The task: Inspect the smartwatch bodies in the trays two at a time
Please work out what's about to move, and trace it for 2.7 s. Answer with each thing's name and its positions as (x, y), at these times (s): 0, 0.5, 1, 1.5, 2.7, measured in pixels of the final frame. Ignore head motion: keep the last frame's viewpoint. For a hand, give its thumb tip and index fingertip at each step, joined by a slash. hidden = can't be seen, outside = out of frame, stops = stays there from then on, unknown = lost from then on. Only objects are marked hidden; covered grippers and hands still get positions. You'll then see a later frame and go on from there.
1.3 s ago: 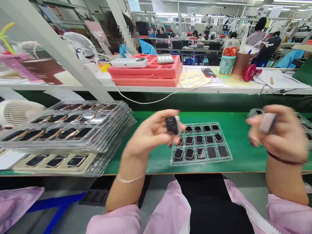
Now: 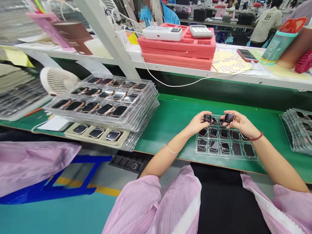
smartwatch body with black screen: (208, 118) (206, 114) (213, 120) (214, 114) (220, 123)
smartwatch body with black screen: (229, 118) (222, 113) (223, 123) (222, 114) (233, 125)
left hand: (210, 126)/(212, 115) (208, 118)/(208, 108) (213, 123)/(214, 115) (215, 115)/(212, 110) (224, 127)/(223, 119)
right hand: (227, 123)/(224, 113) (224, 114)/(218, 107) (226, 124)/(220, 119) (225, 115)/(218, 111) (233, 129)/(227, 123)

